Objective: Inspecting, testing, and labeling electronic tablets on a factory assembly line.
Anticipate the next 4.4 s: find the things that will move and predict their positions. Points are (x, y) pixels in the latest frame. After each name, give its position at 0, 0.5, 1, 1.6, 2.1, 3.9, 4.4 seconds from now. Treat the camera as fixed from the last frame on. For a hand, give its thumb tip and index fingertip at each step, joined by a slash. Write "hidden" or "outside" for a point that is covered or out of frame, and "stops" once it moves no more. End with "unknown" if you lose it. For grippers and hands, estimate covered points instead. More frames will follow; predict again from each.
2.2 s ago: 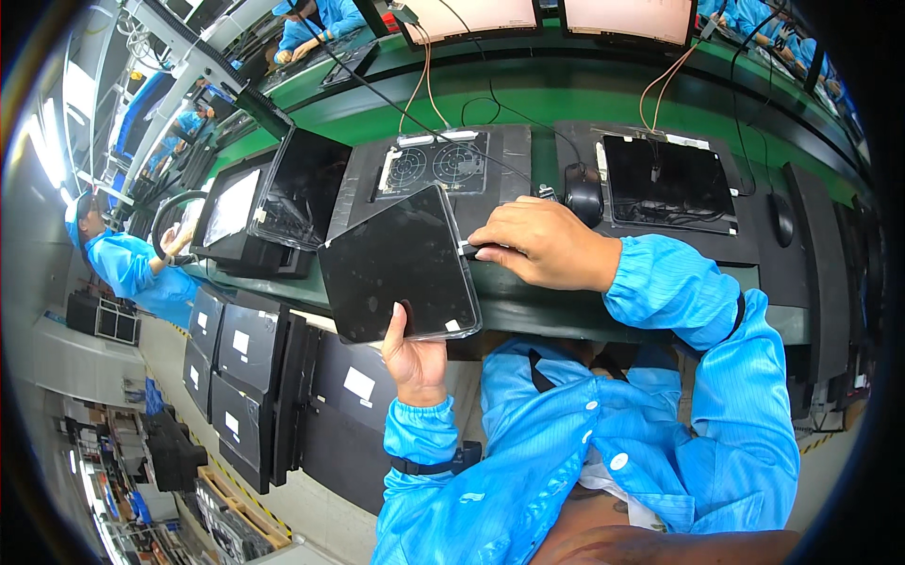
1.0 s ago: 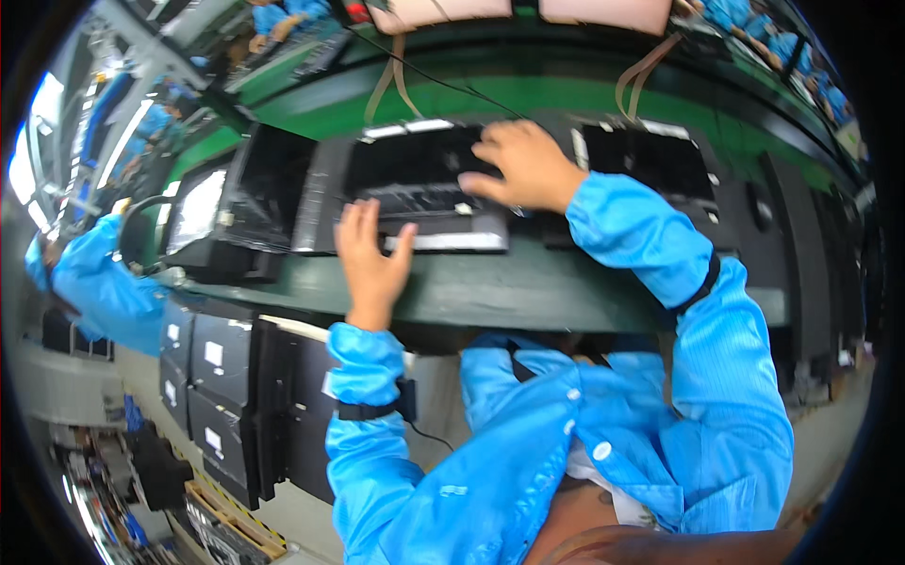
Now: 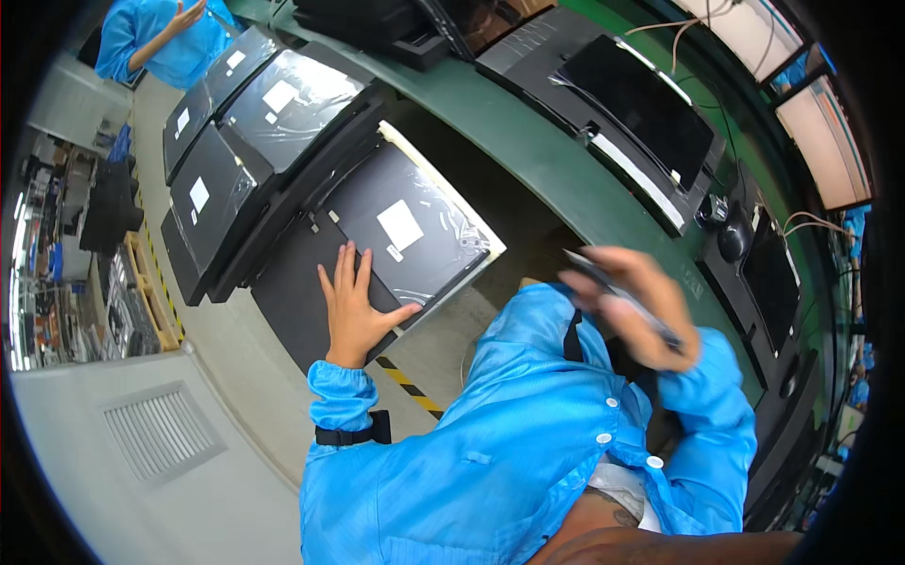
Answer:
black pen: (622, 298) (437, 252) (433, 249) (692, 295) (700, 285) stops
black foam tray: (787, 446) (787, 446) (787, 446) (787, 446) (789, 443) outside outside
left hand: (416, 311)/(367, 250) (421, 311)/(373, 249) (418, 308)/(371, 249) (601, 336)/(627, 302) (679, 324)/(714, 287) (633, 254)/(647, 225) (684, 292)/(702, 285)
right hand: (603, 305)/(599, 277) (410, 260)/(408, 257) (414, 256)/(410, 250) (701, 333)/(718, 325) (717, 501)/(743, 495) (655, 364)/(667, 353) (731, 387)/(739, 391)

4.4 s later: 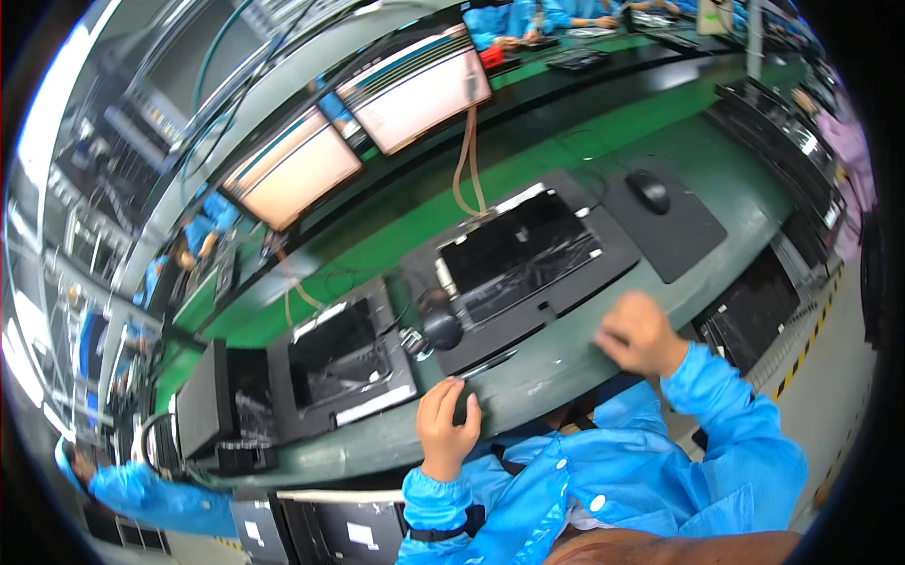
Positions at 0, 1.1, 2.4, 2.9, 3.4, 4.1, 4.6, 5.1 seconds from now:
film-wrapped tablet: (518, 254) (514, 270) outside stops
film-wrapped tablet: hidden hidden hidden hidden (743, 323) (780, 309) (474, 348) (412, 343)
black cable with white plug: (583, 212) (589, 162) (587, 272) (587, 272) (587, 272) (587, 272) (579, 280) (488, 336)
left hand: (468, 398)/(462, 384) (516, 311)/(509, 278) (487, 438)/(476, 432) (538, 378)/(537, 376) (531, 372)/(526, 370) (583, 397)/(576, 353) (454, 380)/(464, 356) (401, 383)/(406, 365)
right hand: (603, 336)/(609, 329) (597, 174)/(580, 145) (631, 198)/(637, 169) (654, 177)/(662, 154) (758, 307)/(784, 307) (816, 287)/(811, 287) (583, 278)/(576, 264) (505, 342)/(498, 325)

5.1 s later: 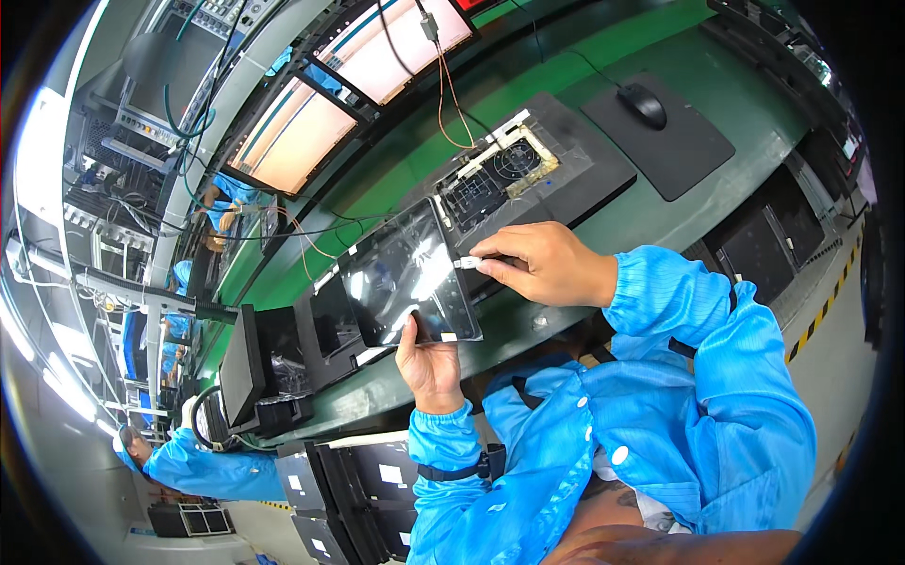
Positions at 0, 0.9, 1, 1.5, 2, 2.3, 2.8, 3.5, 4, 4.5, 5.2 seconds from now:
film-wrapped tablet: (410, 278) (521, 175) (520, 176) (508, 181) stops
black pen: (479, 300) (479, 300) (479, 300) (479, 300) (476, 299) (491, 311) (426, 512) (405, 513) (353, 442) (303, 351) (446, 417)
black foam tray: (239, 367) (239, 367) (239, 367) (239, 367) (239, 367) (239, 367) (239, 367) (239, 367) (239, 367) (221, 394) (369, 519)
black cable with white plug: (468, 263) (571, 131) stops
left hand: (403, 318)/(406, 300) (485, 268)/(480, 224) (504, 249)/(439, 204) (496, 247)/(450, 214) (453, 372)/(440, 363) (446, 504)/(406, 512) (468, 527)/(423, 549) (472, 529)/(423, 549) (410, 505)/(375, 500) (402, 505)/(391, 507) (460, 502)/(421, 505)
right hand: (485, 268)/(476, 251) (578, 131)/(567, 138) (576, 131)/(566, 139) (577, 197)/(568, 155) (507, 298)/(500, 290) (484, 336)/(478, 324) (419, 532)/(420, 529) (393, 530)/(393, 526) (267, 386)/(291, 367) (273, 373)/(278, 364) (436, 437)/(423, 415)

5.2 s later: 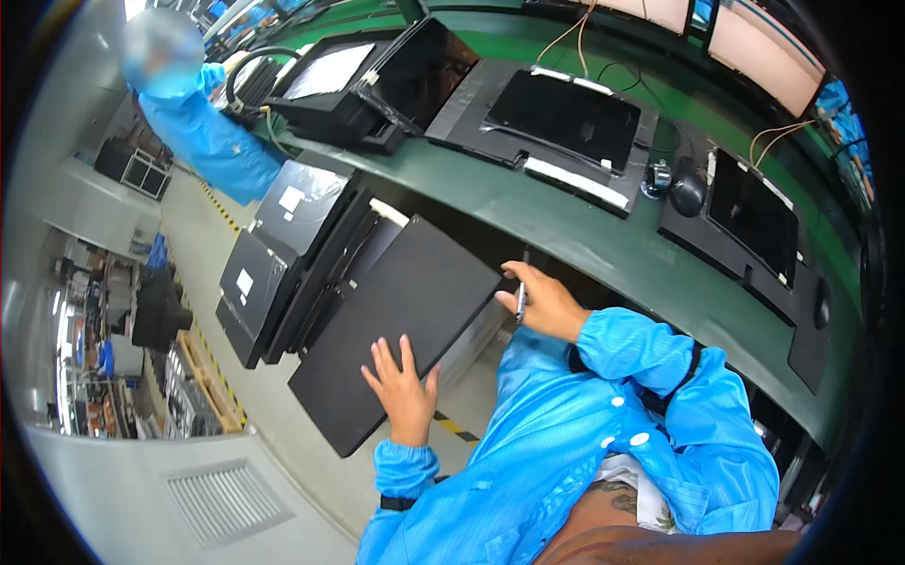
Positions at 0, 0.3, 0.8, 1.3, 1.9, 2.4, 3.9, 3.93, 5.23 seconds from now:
film-wrapped tablet: (564, 120) (564, 120) (564, 120) (564, 120) (568, 117) (402, 189) (446, 276) stops
black pen: (522, 290) (550, 313) (611, 321) (662, 255) (659, 267) stops
black foam tray: (396, 332) (406, 321) (472, 302) stops
left hand: (434, 370)/(401, 340) (430, 352)/(398, 325) (418, 356)/(385, 325) (642, 273)/(656, 225) (574, 171)/(575, 117) (360, 210)/(361, 191) (369, 283)/(353, 269) (373, 276)/(355, 263) (675, 419)/(706, 389)
right hand: (502, 299)/(508, 267) (532, 332)/(531, 303) (591, 335)/(596, 304) (654, 298)/(661, 277) (628, 145)/(631, 137) (686, 167)/(695, 150) (704, 219)/(718, 190) (709, 233)/(726, 206) (752, 491)/(753, 493)

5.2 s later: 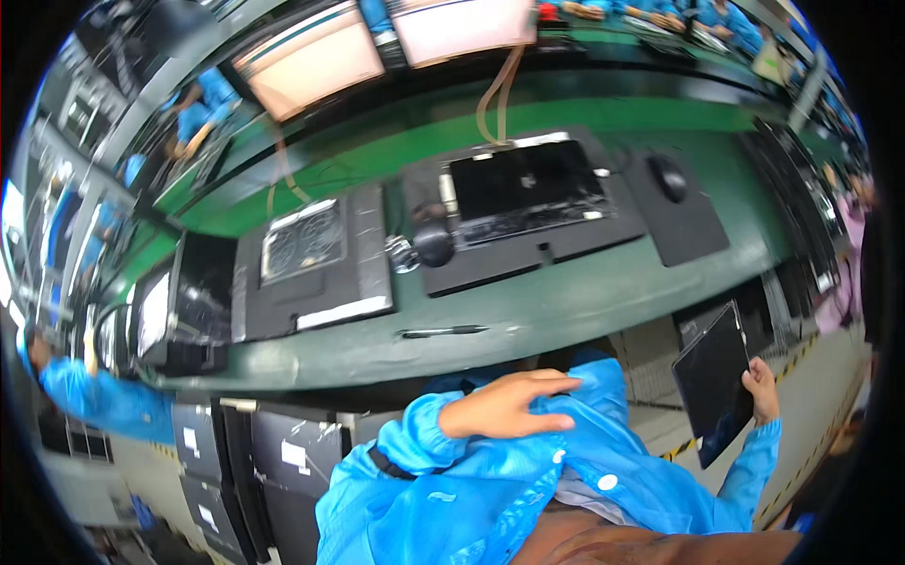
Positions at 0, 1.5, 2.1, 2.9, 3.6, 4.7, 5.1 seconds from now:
film-wrapped tablet: (714, 383) (347, 380) (371, 388) (311, 322) (313, 252) stops
black pen: (443, 332) (443, 332) (443, 332) (443, 332) (443, 332) (309, 451) (300, 462)
black cable with black plug: hidden (366, 301) (372, 333) hidden hidden hidden hidden
left hand: (562, 430)/(580, 379) (334, 431)/(328, 412) (354, 437)/(352, 425) (249, 336)/(242, 326) (305, 301)/(265, 275) (354, 492)/(302, 479) (363, 489)/(308, 476)
right hand: (739, 368)/(744, 366) (393, 290)/(371, 293) (394, 329)/(373, 332) (356, 288)/(352, 294) (343, 289)/(361, 273) (322, 457)/(318, 452) (312, 464)/(314, 463)

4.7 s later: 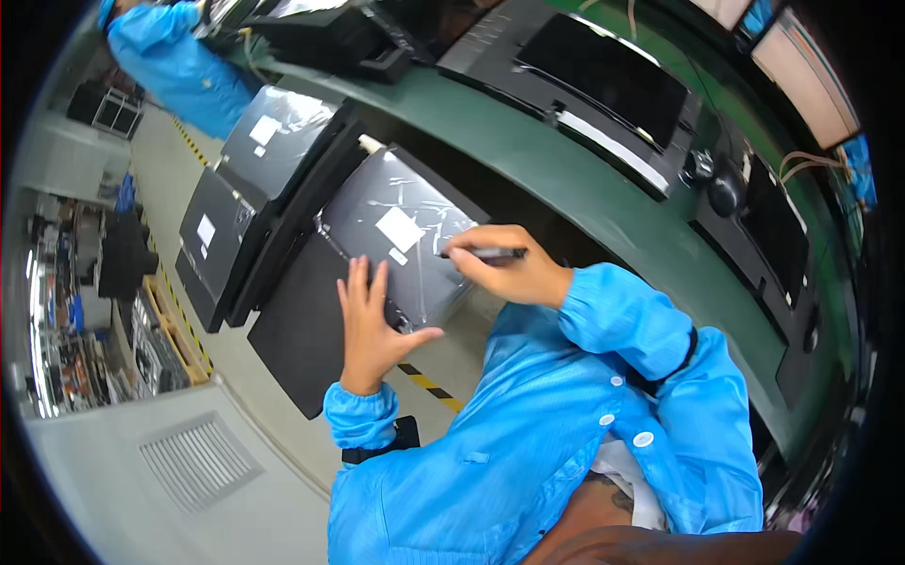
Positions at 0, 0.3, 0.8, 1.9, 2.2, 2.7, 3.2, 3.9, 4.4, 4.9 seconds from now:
black pen: (485, 253) (433, 249) (613, 277) (757, 295) (763, 299) (763, 299) (763, 299) (763, 299) (763, 299) hidden
black cable with white plug: (804, 281) (804, 281) (804, 281) (804, 281) (804, 281) (804, 281) (804, 281) (804, 281) (804, 281) (802, 262)
left hand: (428, 318)/(383, 263) (436, 320)/(390, 264) (431, 314)/(389, 265) (694, 286)/(725, 264) (687, 279)/(717, 256) (687, 281)/(718, 253) (724, 275)/(734, 225) (727, 269)/(730, 210) (728, 264)/(727, 197) (751, 272)/(775, 225)
right hand: (466, 264)/(457, 253) (418, 256)/(415, 256) (591, 272)/(586, 245) (705, 297)/(714, 288) (692, 285)/(703, 275) (697, 285)/(703, 281) (696, 279)/(699, 279) (702, 289)/(704, 285) (701, 292)/(704, 285) (796, 279)/(800, 262)

